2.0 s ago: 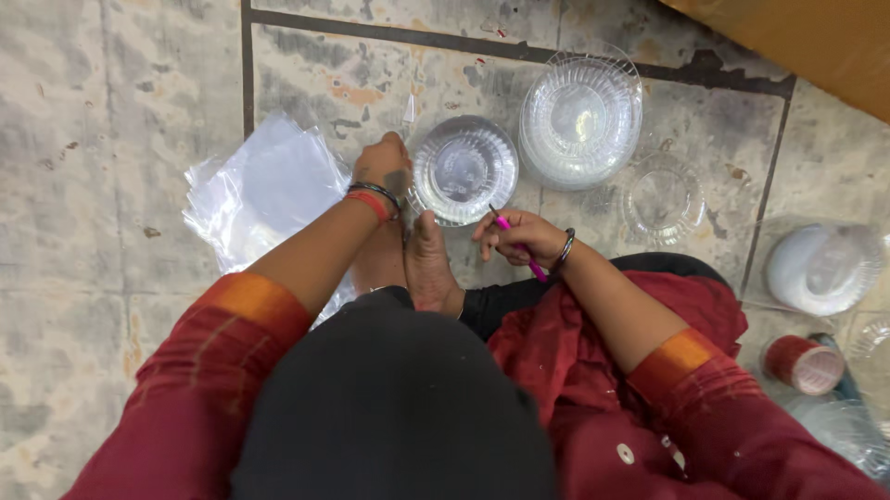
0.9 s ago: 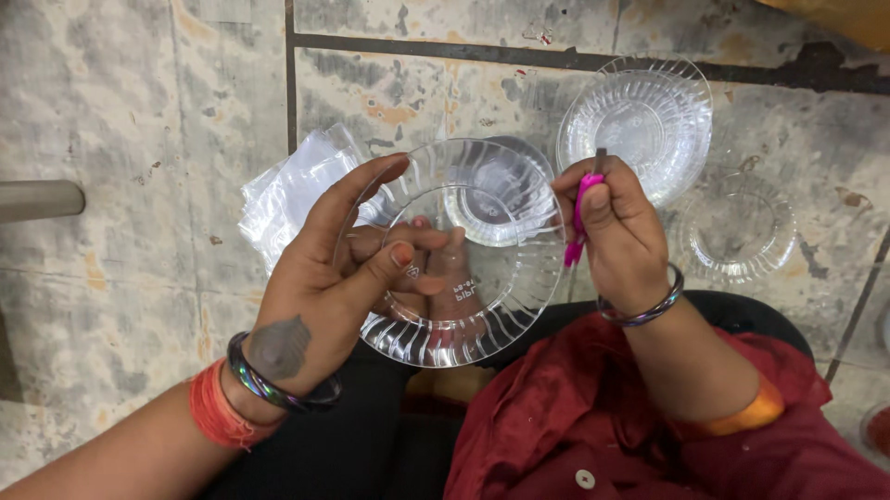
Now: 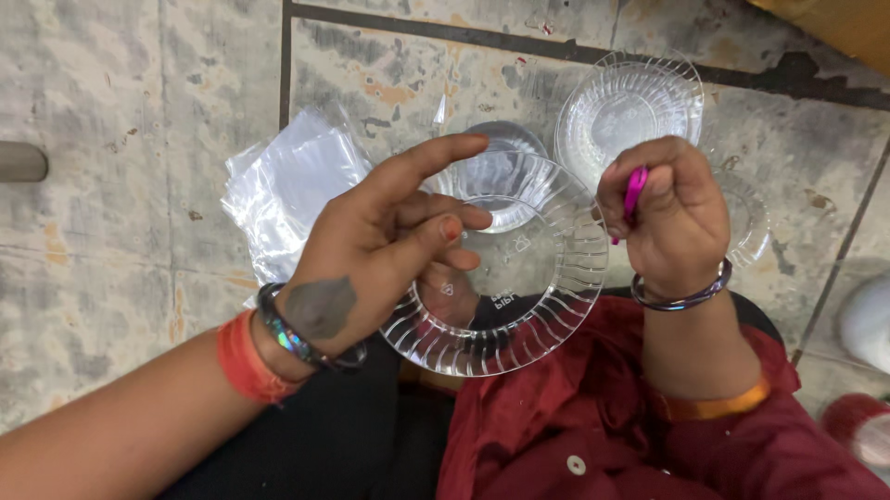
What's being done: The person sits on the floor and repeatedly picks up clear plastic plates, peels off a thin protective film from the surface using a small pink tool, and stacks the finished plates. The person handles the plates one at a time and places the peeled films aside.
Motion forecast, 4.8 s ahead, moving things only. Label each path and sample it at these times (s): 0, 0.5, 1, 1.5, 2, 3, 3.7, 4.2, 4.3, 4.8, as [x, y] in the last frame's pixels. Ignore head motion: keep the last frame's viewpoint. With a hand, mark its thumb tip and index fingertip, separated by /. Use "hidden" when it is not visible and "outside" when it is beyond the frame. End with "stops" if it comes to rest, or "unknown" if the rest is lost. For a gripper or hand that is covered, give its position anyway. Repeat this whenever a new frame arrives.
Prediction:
small pink blade tool: [633, 194] [605, 214] [583, 227] [582, 217] [569, 216] [646, 185] [652, 174] [759, 133] [797, 118] [537, 227]
clear plastic plate: [489, 264] [478, 223] [454, 210] [460, 204] [449, 185] [509, 159] [519, 152] [625, 114] [665, 106] [636, 124]
left hand: [458, 222]/[472, 138] [419, 193]/[405, 95] [401, 175]/[377, 93] [408, 183]/[382, 103] [396, 167]/[362, 95] [448, 185]/[435, 126] [458, 193]/[452, 129] [435, 200]/[429, 124] [423, 198]/[411, 122] [403, 192]/[388, 123]
right hand: [665, 176]/[619, 178] [588, 326]/[589, 211] [553, 284]/[572, 214] [512, 258]/[569, 205] [519, 300]/[563, 218] [606, 158]/[608, 120] [611, 150]/[622, 125] [718, 104]/[733, 87] [754, 91]/[772, 68] [505, 219]/[481, 185]

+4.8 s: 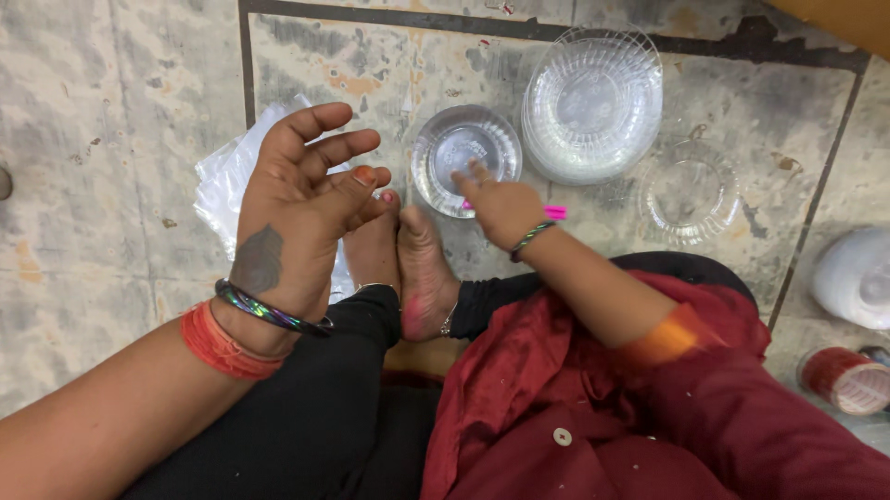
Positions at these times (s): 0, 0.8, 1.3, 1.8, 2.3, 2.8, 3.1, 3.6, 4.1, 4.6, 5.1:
small pink blade tool: [515, 210] [483, 192] [544, 262] [551, 157] [542, 187] [548, 188] [588, 185] [560, 204] [628, 128] [521, 194] [509, 189]
clear plastic plate: [464, 160] [456, 165] [417, 188] [419, 177] [426, 185] [426, 137] [478, 234] [420, 147] [492, 124] [596, 95] [596, 95]
left hand: [366, 179]/[346, 111] [358, 187]/[342, 140] [373, 196]/[352, 103] [370, 176]/[354, 102] [366, 175]/[351, 96] [365, 154]/[327, 85] [407, 205]/[394, 122] [325, 135]/[297, 82] [356, 161]/[336, 118] [340, 164]/[314, 119] [335, 173]/[310, 125]
right hand: [482, 204]/[456, 171] [461, 183]/[480, 181] [486, 276]/[498, 225] [544, 181]/[531, 157] [503, 281]/[539, 180] [529, 201]/[518, 159] [544, 174]/[530, 134] [511, 199]/[536, 118] [583, 109]/[601, 74] [483, 214]/[469, 172] [460, 183]/[476, 181]

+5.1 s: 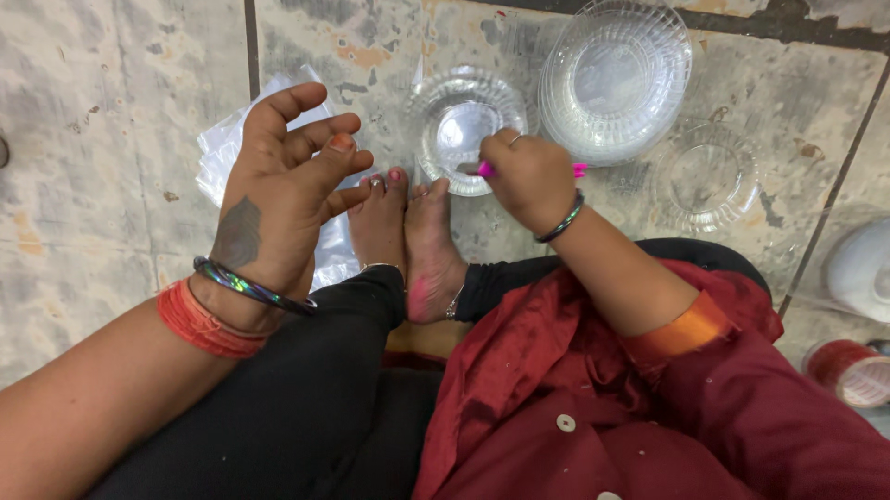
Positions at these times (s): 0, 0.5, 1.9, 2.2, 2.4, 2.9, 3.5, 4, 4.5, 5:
small pink blade tool: [521, 169] [579, 225] [636, 179] [643, 162] [642, 165] [614, 181] [795, 62] [520, 140] [514, 180] [482, 195]
clear plastic plate: [466, 129] [405, 164] [472, 214] [489, 134] [485, 142] [491, 196] [673, 54] [618, 77] stops
left hand: [346, 145]/[320, 94] [370, 153]/[353, 76] [431, 196]/[438, 121] [421, 171]/[400, 58] [414, 169]/[404, 61] [420, 192]/[431, 80] [430, 217]/[440, 117] [414, 199]/[405, 108] [392, 197]/[385, 118] [374, 205]/[369, 129]
right hand: [472, 162]/[488, 160] [512, 222]/[521, 205] [574, 171]/[572, 128] [599, 135]/[610, 92] [592, 142]/[607, 91] [557, 180]/[559, 108] [744, 36]/[792, 2] [525, 149]/[512, 116] [477, 188]/[469, 150] [459, 199]/[460, 190]

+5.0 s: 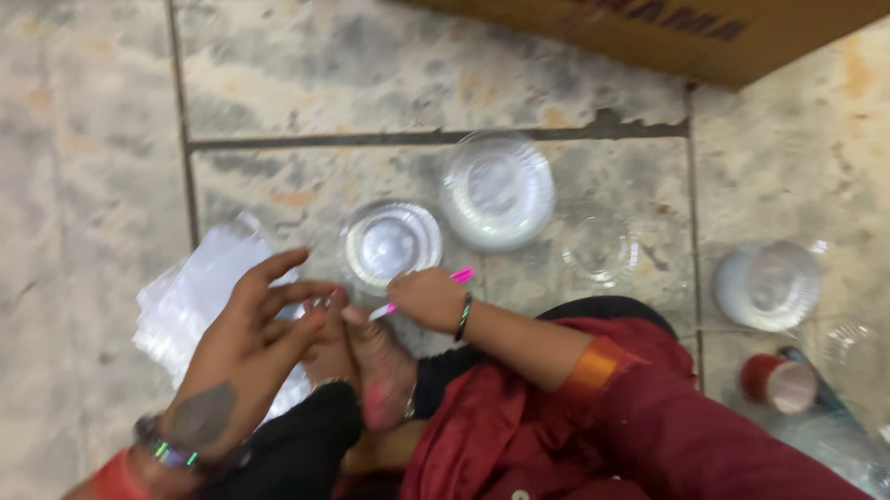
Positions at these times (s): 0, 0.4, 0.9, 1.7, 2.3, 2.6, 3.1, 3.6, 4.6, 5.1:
small pink blade tool: [421, 293] [438, 267] [457, 341] [488, 255] [470, 282] [471, 308] [484, 288] [483, 266] [449, 333] [449, 334]
clear plastic plate: [392, 246] [421, 232] [349, 305] [407, 278] [402, 326] [373, 296] [359, 253] [389, 342] [367, 406] [368, 406]
left hand: [314, 324]/[302, 261] [302, 311]/[289, 253] [299, 296]/[276, 225] [348, 309]/[338, 245] [342, 314]/[342, 256] [300, 276]/[293, 227] [295, 278]/[273, 261] [324, 298]/[323, 253] [349, 342]/[369, 309] [341, 337]/[360, 304]
right hand: [400, 301]/[400, 293] [400, 263]/[410, 262] [422, 369]/[403, 333] [450, 247]/[441, 201] [433, 283]/[416, 232] [429, 307]/[435, 227] [443, 280]/[444, 229] [471, 253]/[440, 250] [501, 445]/[427, 330] [495, 444]/[437, 326]

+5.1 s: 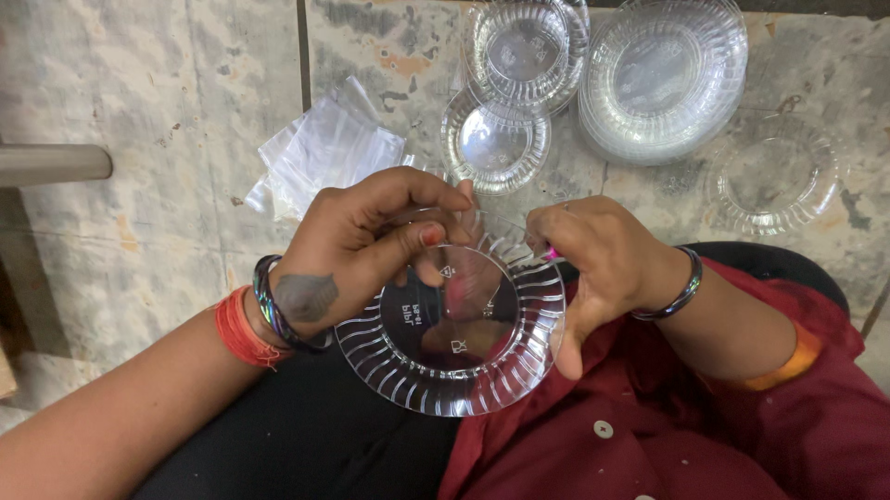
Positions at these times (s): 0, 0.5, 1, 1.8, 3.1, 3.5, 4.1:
small pink blade tool: [551, 253] [562, 243] [562, 226] [610, 163] [566, 152] [575, 158] [527, 220]
clear plastic plate: [451, 310] [442, 276] [445, 260] [472, 205] [663, 82] stops
clear plastic plate: [495, 142] [495, 142] [495, 142] hidden [505, 148] [480, 153] [427, 163]
left hand: [434, 231]/[459, 200] [406, 191]/[419, 158] [393, 177]/[404, 145] [395, 184]/[384, 131] unknown
right hand: [574, 378]/[539, 241] [560, 330]/[551, 222] [552, 344]/[553, 206] [575, 165]/[569, 134] [488, 141]/[494, 133] [475, 128]/[491, 125] [487, 204]/[495, 162]

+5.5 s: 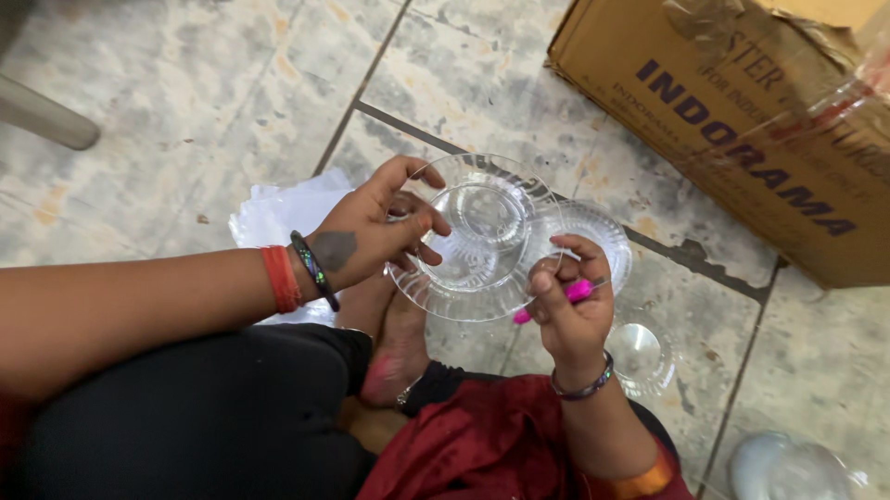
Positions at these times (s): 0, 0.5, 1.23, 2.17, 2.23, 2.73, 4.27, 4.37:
small pink blade tool: [570, 294] [554, 288] [523, 292] [495, 313] [494, 315] [517, 293] [511, 295] [509, 292]
clear plastic plate: [470, 237] [441, 289] [410, 311] [396, 313] [394, 312] [415, 270] [426, 281] [427, 282]
left hand: [426, 217]/[435, 184] [431, 239]/[461, 207] [426, 262]/[421, 291] [399, 253]/[392, 267] [398, 249]/[390, 261] [377, 237]/[380, 236] [402, 237]/[418, 201] [397, 239]/[410, 203]
right hand: [541, 284]/[555, 247] [541, 292]/[527, 246] [526, 398]/[512, 298] [469, 418]/[486, 299] [467, 418]/[486, 299] [497, 300]/[498, 291] [493, 348]/[510, 290] [499, 336]/[506, 288]

